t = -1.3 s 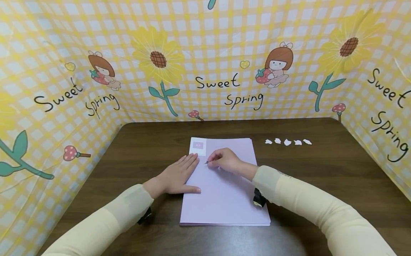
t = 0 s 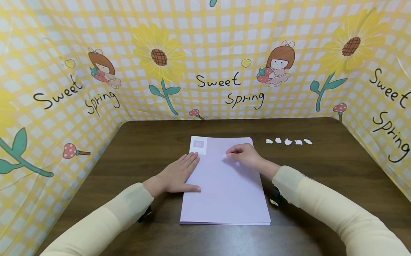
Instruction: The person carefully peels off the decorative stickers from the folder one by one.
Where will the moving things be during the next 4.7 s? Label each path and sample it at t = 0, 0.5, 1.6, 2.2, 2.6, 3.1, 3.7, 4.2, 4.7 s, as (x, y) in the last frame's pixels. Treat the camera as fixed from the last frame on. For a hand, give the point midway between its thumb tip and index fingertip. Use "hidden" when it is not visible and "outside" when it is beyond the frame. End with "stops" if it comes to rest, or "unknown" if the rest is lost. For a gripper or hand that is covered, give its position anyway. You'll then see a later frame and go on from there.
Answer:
small cartoon sticker: (225, 156) (238, 152) (282, 138) (310, 135) (320, 138) (318, 142) stops
right hand: (220, 154) (233, 151) (275, 138) (300, 135) (309, 138) (310, 142) stops

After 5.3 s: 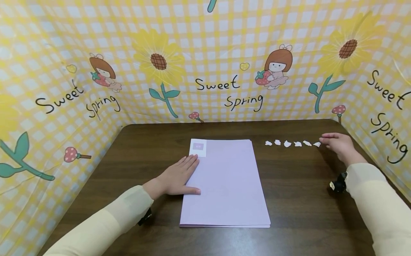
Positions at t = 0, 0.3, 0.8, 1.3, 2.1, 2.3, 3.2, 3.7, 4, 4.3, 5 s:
left hand: (193, 174) (194, 174) (193, 174) (193, 174) (188, 164) (187, 162) (183, 161) (181, 160) (182, 160) (185, 159) (187, 149)
right hand: (309, 137) (303, 133) (276, 134) (250, 142) (219, 159) (212, 164) (204, 174) (204, 175) (205, 173) (206, 169) (207, 151)

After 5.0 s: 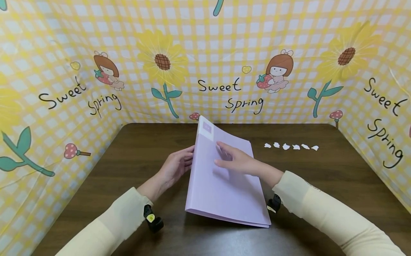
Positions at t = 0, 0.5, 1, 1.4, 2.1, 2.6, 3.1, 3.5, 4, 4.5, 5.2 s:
lavender folder: (227, 174) (233, 172) (233, 169) (230, 165) (236, 168) (229, 170) (228, 168) (228, 165) (229, 165) (227, 169) (227, 172)
left hand: (189, 149) (198, 146) (205, 140) (212, 142) (222, 151) (215, 153) (195, 150) (184, 151) (186, 155) (186, 156) (188, 159)
right hand: (208, 151) (209, 140) (211, 133) (218, 123) (230, 132) (237, 134) (245, 134) (250, 135) (253, 139) (252, 151) (250, 156)

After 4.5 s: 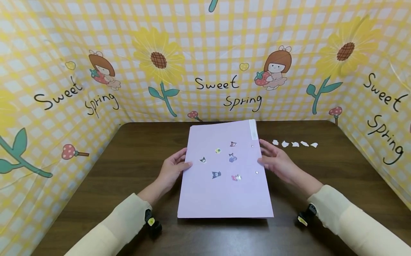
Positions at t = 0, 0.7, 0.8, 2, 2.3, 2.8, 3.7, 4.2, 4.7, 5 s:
lavender folder: (225, 168) (225, 171) (224, 173) (221, 175) stops
left hand: (184, 155) (186, 158) (186, 159) (183, 163) (183, 164) (184, 164) (190, 169) (194, 171) stops
right hand: (250, 149) (249, 155) (248, 156) (244, 161) (244, 161) (243, 162) (242, 154) (228, 154) (223, 154) (223, 154)

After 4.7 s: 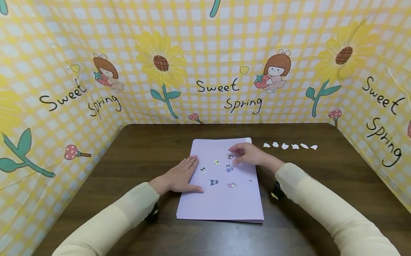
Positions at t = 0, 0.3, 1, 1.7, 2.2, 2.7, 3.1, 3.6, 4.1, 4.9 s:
small cartoon sticker: (230, 157) (230, 157) (230, 158) (229, 158) (229, 158) (229, 158) (229, 157) (230, 157) (231, 154) (240, 153)
right hand: (224, 156) (223, 156) (222, 157) (222, 158) (222, 159) (222, 159) (223, 157) (223, 156) (225, 154) (232, 152)

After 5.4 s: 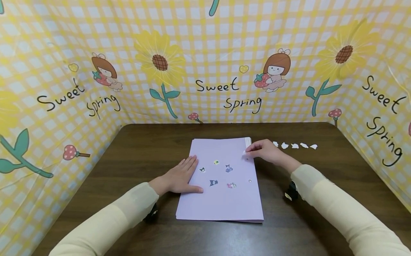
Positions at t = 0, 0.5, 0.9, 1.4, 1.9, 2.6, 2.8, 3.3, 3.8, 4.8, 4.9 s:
small cartoon sticker: (245, 154) (258, 150) (266, 153) stops
right hand: (238, 153) (251, 151) (259, 153) (261, 153) (260, 155) (260, 155) (260, 155) (258, 151) (246, 150) (225, 160) (224, 161)

